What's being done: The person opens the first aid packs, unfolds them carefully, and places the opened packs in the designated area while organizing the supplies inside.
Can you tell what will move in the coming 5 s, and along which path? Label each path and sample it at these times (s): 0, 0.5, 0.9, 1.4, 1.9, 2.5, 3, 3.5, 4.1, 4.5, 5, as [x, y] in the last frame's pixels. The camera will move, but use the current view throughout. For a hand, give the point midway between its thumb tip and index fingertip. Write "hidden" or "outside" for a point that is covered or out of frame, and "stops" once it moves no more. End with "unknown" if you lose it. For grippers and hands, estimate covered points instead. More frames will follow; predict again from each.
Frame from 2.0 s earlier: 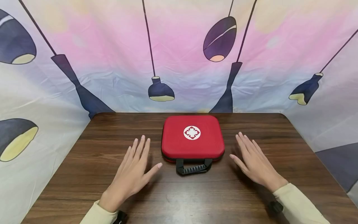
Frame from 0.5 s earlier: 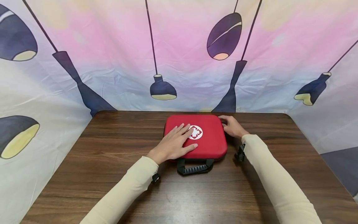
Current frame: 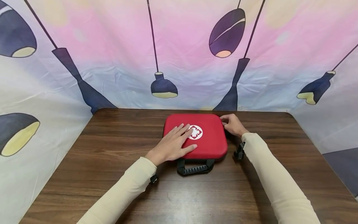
right hand: [216, 123] [218, 123] [218, 122] [221, 126] [223, 131] [225, 140] [227, 151] [225, 160] [221, 164] [220, 163] [221, 154]

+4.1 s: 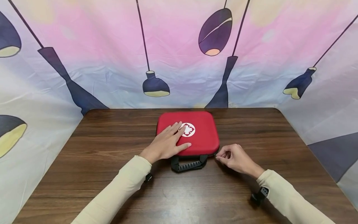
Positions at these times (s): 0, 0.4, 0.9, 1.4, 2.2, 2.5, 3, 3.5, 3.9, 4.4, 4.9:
red zippered first aid case: [187, 134] [188, 134] [183, 134] [177, 135] [175, 135] [177, 136] [181, 136] stops
left hand: [183, 136] [183, 136] [178, 137] [173, 138] [172, 140] [172, 141] [176, 144] [177, 143] unknown
right hand: [213, 160] [212, 159] [213, 150] [211, 138] [204, 125] [203, 122] [201, 120] [202, 121] [204, 124] [204, 124] [205, 128]

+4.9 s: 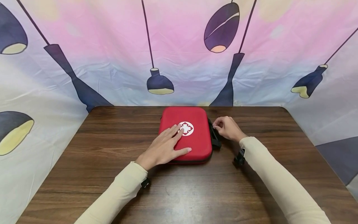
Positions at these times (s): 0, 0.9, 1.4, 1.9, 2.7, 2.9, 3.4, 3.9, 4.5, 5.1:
red zippered first aid case: [185, 134] [185, 134] [185, 134] [185, 133] [185, 134] [185, 134] [183, 133] [179, 134] [176, 135] [176, 136]
right hand: [210, 127] [215, 139] [215, 146] [214, 154] [206, 165] [204, 166] [207, 161] [212, 150] [213, 137] [211, 128]

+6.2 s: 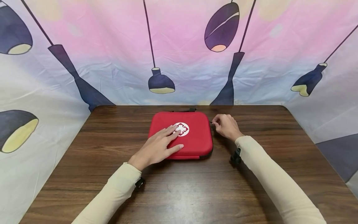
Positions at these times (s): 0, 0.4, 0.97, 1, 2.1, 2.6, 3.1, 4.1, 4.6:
right hand: [209, 123] [211, 128] [213, 131] [213, 132] [216, 148] [213, 154] [211, 154] [215, 134] [211, 125]

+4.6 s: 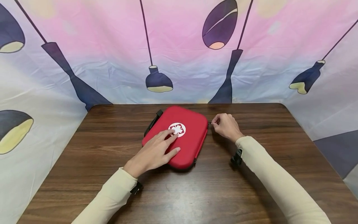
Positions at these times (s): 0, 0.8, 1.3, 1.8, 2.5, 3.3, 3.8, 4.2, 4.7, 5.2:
red zippered first aid case: [176, 135] [180, 137] [182, 137] [183, 136] [183, 135] [183, 135] [183, 135] [184, 133] [187, 131] [188, 131]
left hand: [173, 143] [179, 148] [183, 148] [184, 146] [173, 145] [156, 155] [156, 153] [159, 147] [167, 141] [171, 136]
right hand: [209, 124] [205, 118] [205, 117] [207, 121] [208, 120] [199, 131] [199, 132] [202, 133] [206, 134] [202, 132]

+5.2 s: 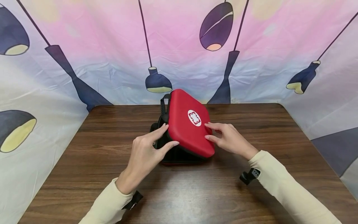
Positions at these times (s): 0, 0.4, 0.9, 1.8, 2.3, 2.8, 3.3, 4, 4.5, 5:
red zippered first aid case: [186, 129] [188, 130] [189, 130] [194, 132] stops
left hand: [169, 135] [176, 132] [185, 131] [145, 145] [143, 145] [137, 146] stops
right hand: [200, 131] [187, 122] [186, 119] [215, 113] [233, 118] [241, 130] [244, 142] [229, 126] [206, 117] [185, 122]

